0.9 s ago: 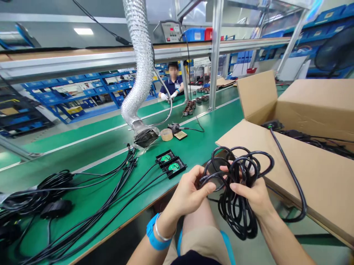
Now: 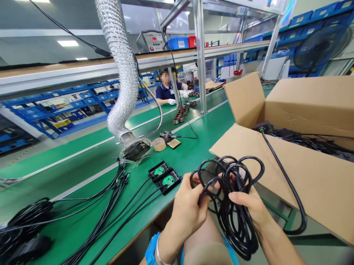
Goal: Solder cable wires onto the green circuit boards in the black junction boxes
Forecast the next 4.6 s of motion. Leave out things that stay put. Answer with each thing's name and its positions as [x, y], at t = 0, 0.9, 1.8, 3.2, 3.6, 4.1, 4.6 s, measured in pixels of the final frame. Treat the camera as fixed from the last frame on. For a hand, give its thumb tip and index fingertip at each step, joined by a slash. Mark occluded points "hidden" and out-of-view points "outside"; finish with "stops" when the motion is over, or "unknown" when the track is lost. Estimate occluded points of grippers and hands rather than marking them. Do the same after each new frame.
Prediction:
coiled black power cable: [233, 199] [239, 189] [233, 197] [256, 205] [246, 208] [227, 200] [201, 200]
clear plastic wrap strip: hidden hidden hidden hidden hidden [248, 170] [218, 183]
left hand: [204, 196]/[210, 191] [209, 201]/[209, 198] [214, 200]/[215, 199] [221, 220]/[227, 224] [241, 237]/[220, 184] [250, 227]/[238, 200] [222, 221]/[217, 211]
right hand: [231, 193]/[224, 179] [231, 181]/[230, 181] [223, 189]/[220, 178] [251, 191]/[246, 182] [232, 193]/[231, 186] [222, 168]/[224, 180] [225, 204]/[223, 207]

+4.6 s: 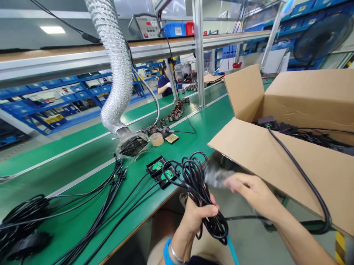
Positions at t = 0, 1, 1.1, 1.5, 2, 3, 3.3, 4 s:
coiled black power cable: [199, 193] [215, 195] [214, 190] [242, 199] [253, 209] [208, 234] [208, 229] [205, 230]
clear plastic wrap strip: [217, 177] hidden hidden hidden [237, 164] [222, 174] [217, 178] [200, 208]
left hand: [220, 213]/[215, 204] [207, 215]/[194, 194] [201, 203]/[198, 198] [183, 196]/[188, 194] [196, 198]/[200, 176] [200, 234]/[214, 218] [218, 249]/[222, 233] unknown
right hand: [223, 197]/[221, 199] [206, 184]/[204, 181] [206, 184]/[205, 178] [238, 200]/[235, 184] [255, 205]/[246, 195] [203, 252]/[197, 232] [223, 210]/[212, 182] [200, 202]/[195, 188]

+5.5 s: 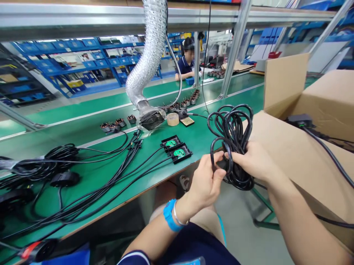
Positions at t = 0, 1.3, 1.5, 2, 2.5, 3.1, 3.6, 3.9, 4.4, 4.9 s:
coiled black power cable: [235, 147] hidden hidden [295, 204] [239, 182] [237, 159] [245, 158] [243, 162] [230, 174] [219, 210]

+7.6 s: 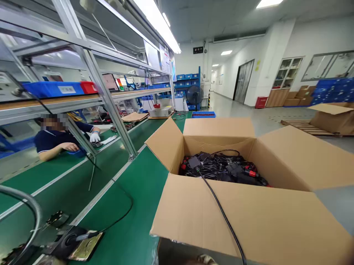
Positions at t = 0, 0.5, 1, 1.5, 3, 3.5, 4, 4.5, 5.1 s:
coiled black power cable: hidden hidden [152, 210] outside outside outside outside outside outside
clear plastic wrap strip: hidden hidden hidden [137, 192] [141, 227] [189, 183] [161, 206] [110, 249] outside

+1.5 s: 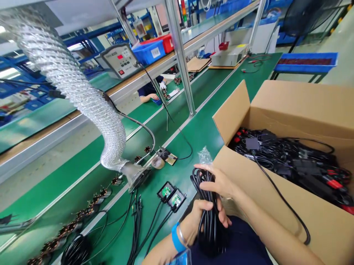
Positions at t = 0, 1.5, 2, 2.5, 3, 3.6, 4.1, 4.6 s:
coiled black power cable: [207, 210] [188, 219] [168, 200] [193, 200] [183, 204] [197, 212] [213, 198] [214, 186]
clear plastic wrap strip: [205, 157] [208, 177] [247, 170] [223, 176] [199, 183] [206, 192] [210, 212] [214, 195]
left hand: [211, 207]/[221, 212] [185, 214]/[188, 200] [164, 195]/[163, 185] [196, 205]/[204, 192] [196, 218]/[192, 194] [201, 213]/[202, 204] unknown
right hand: [203, 187]/[198, 170] [210, 194]/[208, 207] [233, 193]/[231, 188] unknown

